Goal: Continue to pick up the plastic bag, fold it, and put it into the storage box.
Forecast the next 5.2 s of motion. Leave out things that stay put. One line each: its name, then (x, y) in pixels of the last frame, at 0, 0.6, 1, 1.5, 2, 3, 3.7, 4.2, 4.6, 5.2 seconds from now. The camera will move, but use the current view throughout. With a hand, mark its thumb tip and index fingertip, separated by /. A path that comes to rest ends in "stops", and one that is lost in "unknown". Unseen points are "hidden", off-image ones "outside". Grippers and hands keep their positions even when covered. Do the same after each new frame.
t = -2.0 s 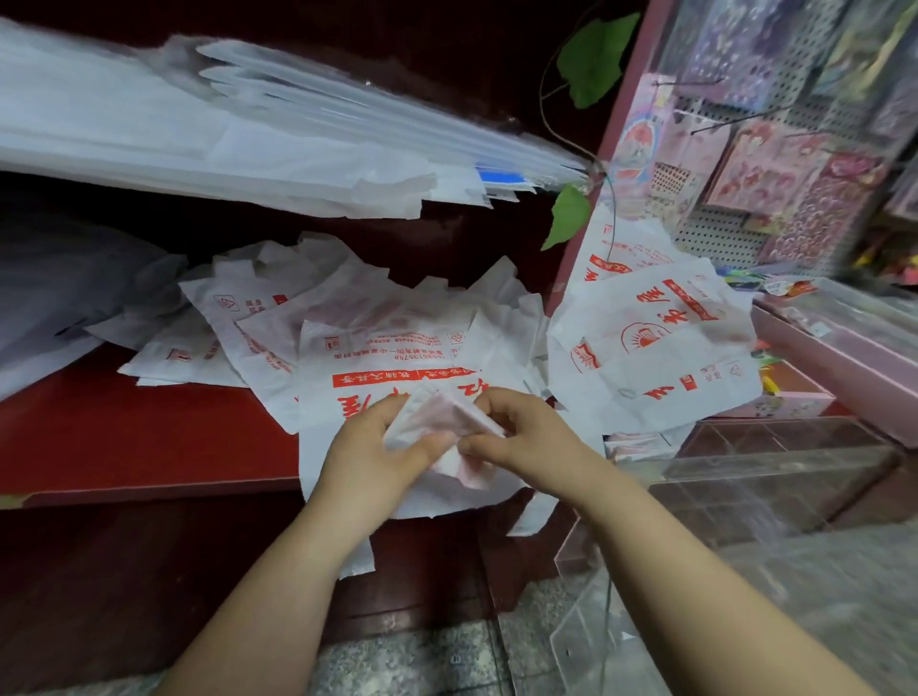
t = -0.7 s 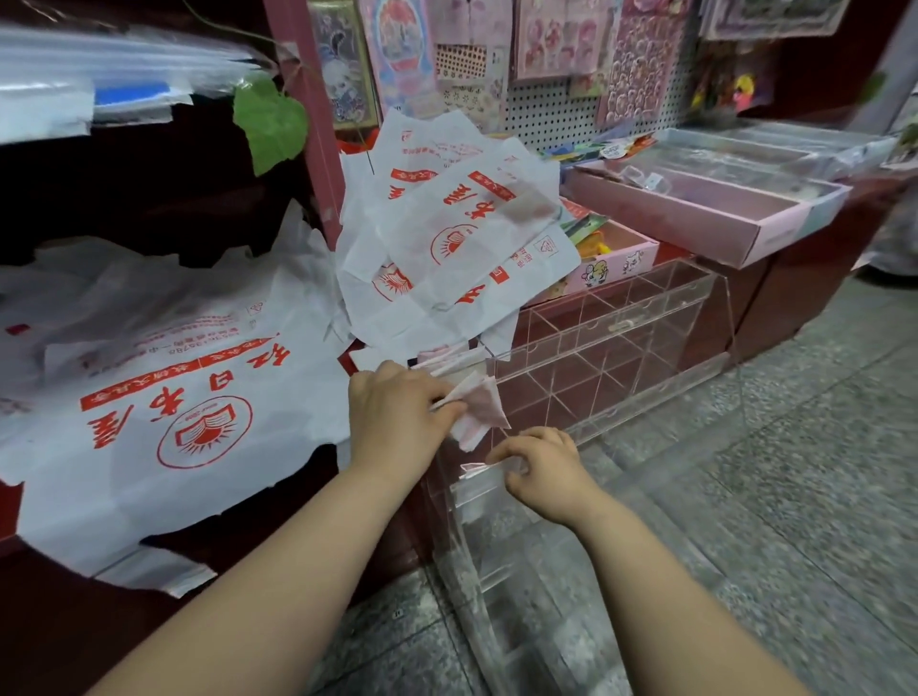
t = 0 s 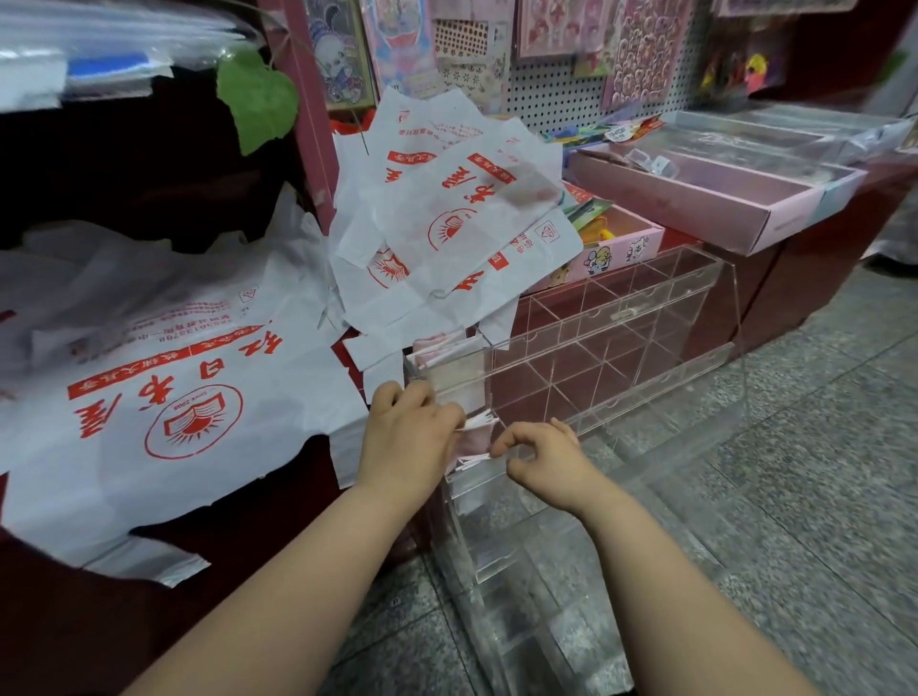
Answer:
folded white plastic bag with red print: (473, 438) (467, 451) (455, 445) hidden hidden hidden hidden hidden hidden hidden
white plastic bag with red logo and lettering: (172, 405) (172, 405) (172, 405) (172, 405) (189, 400) (148, 471) (181, 425) (135, 394) (179, 493) (178, 393)
left hand: (452, 461)/(447, 454) (434, 440)/(429, 372) (354, 457)/(371, 408) (149, 488)/(152, 473) (128, 482)/(148, 470) (34, 253)/outside outside outside outside outside
right hand: (503, 456)/(489, 449) (483, 428)/(476, 405) (505, 410)/(488, 387) (261, 382)/(284, 350) (309, 367)/(301, 357) (166, 189)/(165, 84) (323, 346)/(308, 362) (348, 285)/(334, 272) (348, 306)/(326, 292) (379, 317)/(329, 312)

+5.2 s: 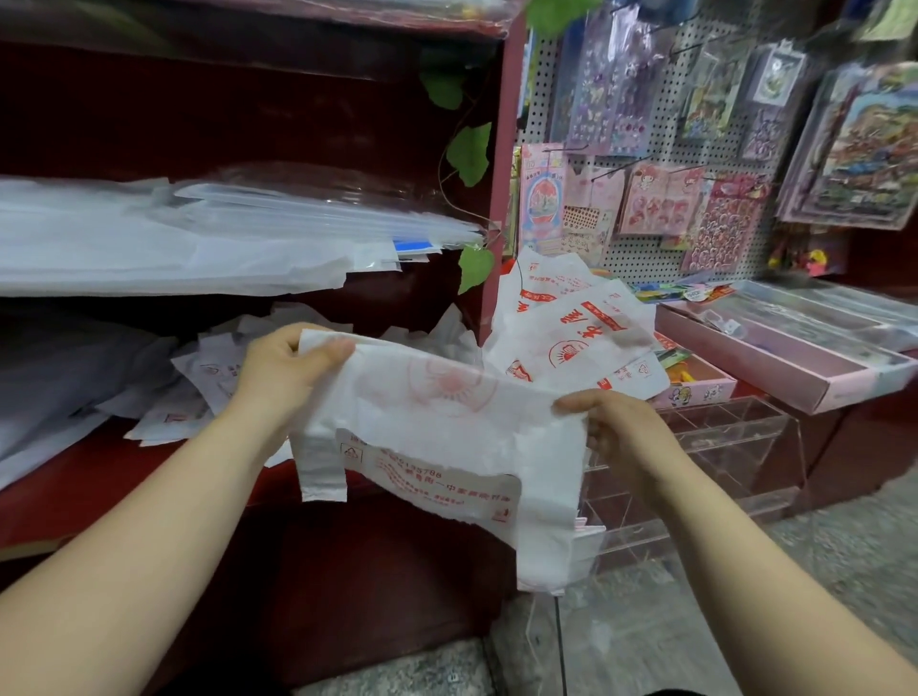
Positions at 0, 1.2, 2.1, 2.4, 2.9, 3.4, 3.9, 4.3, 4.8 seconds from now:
white plastic bag with red logo and lettering: (445, 438) (455, 467) (360, 443) (360, 446) (363, 452) (367, 456) (362, 452) (366, 452) (360, 459)
left hand: (349, 334)/(348, 338) (389, 482)/(404, 478) (301, 539)/(285, 454) (272, 531)/(285, 494) (266, 508)/(294, 482) (265, 461)/(247, 498) (269, 439)/(231, 410) (315, 439)/(275, 401) (303, 454)/(296, 422)
right hand: (563, 416)/(548, 409) (569, 387)/(554, 398) (441, 428)/(454, 397) (415, 488)/(430, 434) (454, 453)/(443, 455) (459, 411)/(465, 429) (460, 410)/(463, 417) (461, 420)/(464, 413) (374, 434)/(377, 427)

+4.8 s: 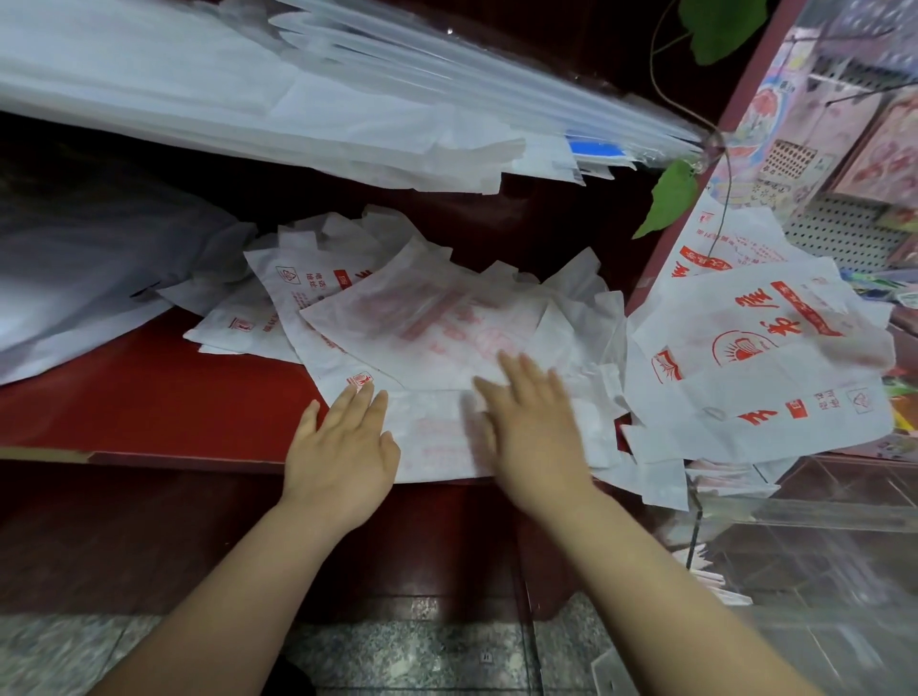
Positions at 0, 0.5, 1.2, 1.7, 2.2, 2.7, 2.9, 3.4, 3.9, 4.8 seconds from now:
white plastic bag with red logo and lettering: (452, 433) (469, 435) (459, 440) (405, 418) (455, 467) (477, 410) (463, 407) (448, 409) (436, 407) (454, 437)
left hand: (386, 415)/(382, 368) (385, 418)/(380, 367) (390, 396)/(381, 397) (326, 415)/(318, 402) (365, 508)/(422, 459) (450, 435)/(431, 444) (428, 417)/(401, 392) (444, 442)/(432, 434) (447, 430)/(419, 436) (416, 431)/(417, 435)
right hand: (481, 413)/(481, 398) (534, 421)/(538, 384) (536, 464)/(527, 454) (514, 475)/(519, 415) (486, 508)/(469, 483) (512, 415)/(534, 446) (502, 395)/(535, 414) (487, 387)/(503, 403) (446, 413)/(442, 375) (508, 441)/(514, 457)

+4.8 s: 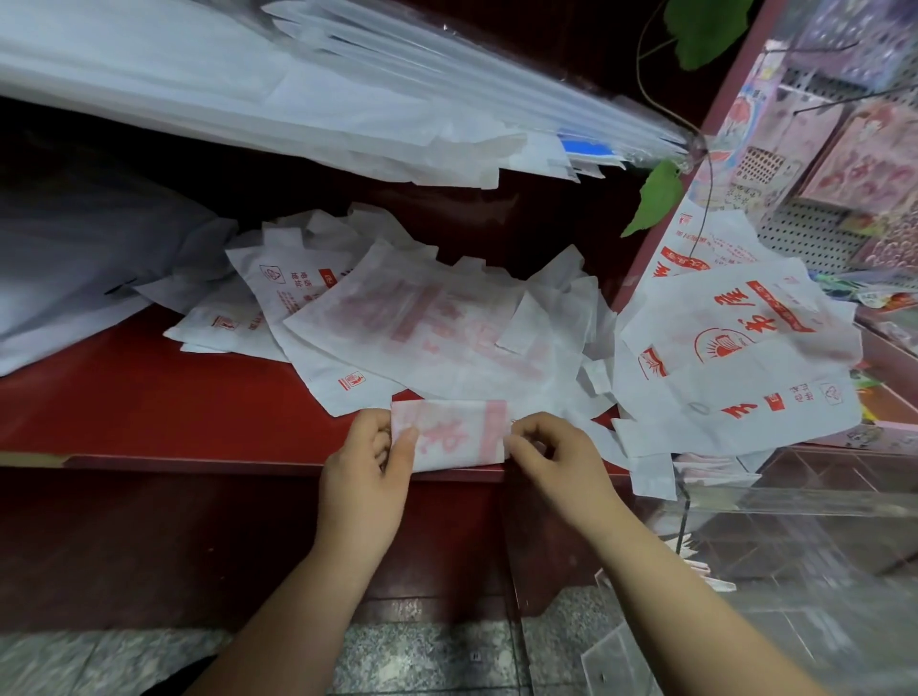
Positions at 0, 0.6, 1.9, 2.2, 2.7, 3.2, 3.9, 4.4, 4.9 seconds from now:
white plastic bag with red logo and lettering: (449, 433) (447, 433) (630, 589) (791, 551) (788, 575) (773, 576) (777, 590) (769, 575) (769, 575)
left hand: (411, 428)/(413, 431) (445, 445)/(439, 429) (607, 538)/(615, 554) (805, 502)/(755, 484) (810, 553)/(775, 541) (777, 562)/(771, 551) (788, 604)/(780, 537) (625, 540)/(609, 531) (436, 452)/(396, 457)
right hand: (502, 437)/(509, 451) (493, 415)/(491, 405) (664, 602)/(671, 581) (846, 578)/(833, 556) (820, 631)/(837, 575) (821, 619)/(836, 573) (824, 617)/(840, 574) (810, 560)/(800, 526) (562, 426)/(564, 407)

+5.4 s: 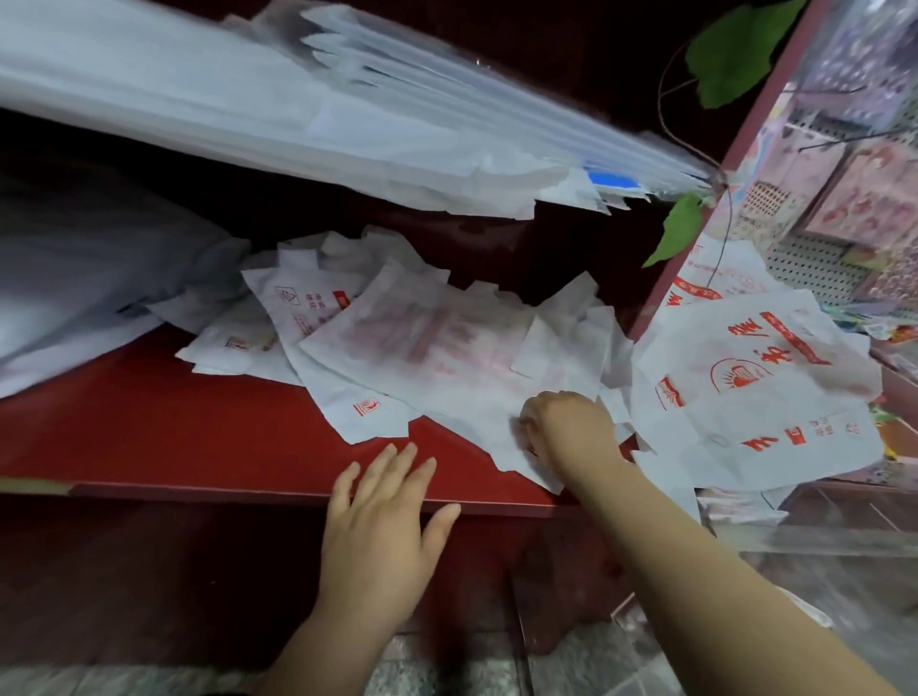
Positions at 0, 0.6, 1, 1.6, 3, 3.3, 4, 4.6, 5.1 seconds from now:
white plastic bag with red logo and lettering: (438, 342) (429, 342) (432, 338) (477, 438) (543, 512) (631, 473) (703, 586) (641, 532) (591, 527)
left hand: (448, 500)/(424, 479) (410, 485)/(394, 477) (417, 471)/(386, 420) (441, 524)/(433, 533) (496, 413)/(505, 403) (534, 394)/(558, 408) unknown
right hand: (535, 448)/(538, 437) (468, 406)/(468, 397) (495, 382)/(491, 388) (632, 552)/(631, 595) (715, 538)/(704, 542) (894, 530)/(877, 521) unknown

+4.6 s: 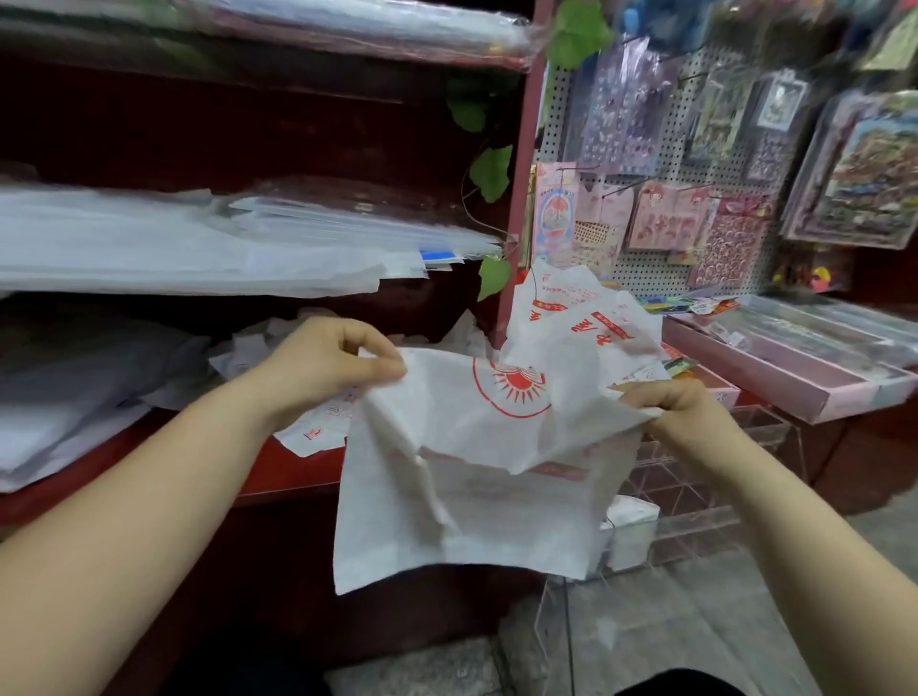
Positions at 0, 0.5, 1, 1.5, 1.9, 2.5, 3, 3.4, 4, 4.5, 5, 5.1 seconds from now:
white plastic bag with red logo and lettering: (488, 462) (469, 469) (438, 448) (379, 465) (373, 455) (370, 461) (368, 449) (380, 451) (389, 432) (378, 435) (390, 438) (389, 439)
left hand: (406, 363)/(405, 366) (382, 363)/(398, 361) (370, 358)/(382, 355) (284, 398)/(271, 389) (319, 409)/(317, 381) (326, 421)/(325, 396) (334, 443)/(345, 407) (295, 543)/(305, 461) (303, 438)/(297, 468) (288, 419)/(268, 395) (355, 424)/(354, 398) (350, 430)/(350, 402)
right hand: (615, 427)/(606, 435) (588, 401)/(571, 371) (528, 464)/(518, 456) (459, 422)/(457, 419) (449, 405)/(455, 388) (387, 414)/(400, 397) (434, 502)/(442, 454) (470, 469)/(453, 445) (468, 422)/(481, 440) (466, 410)/(471, 419) (462, 409)/(471, 414) (462, 409)/(474, 404)

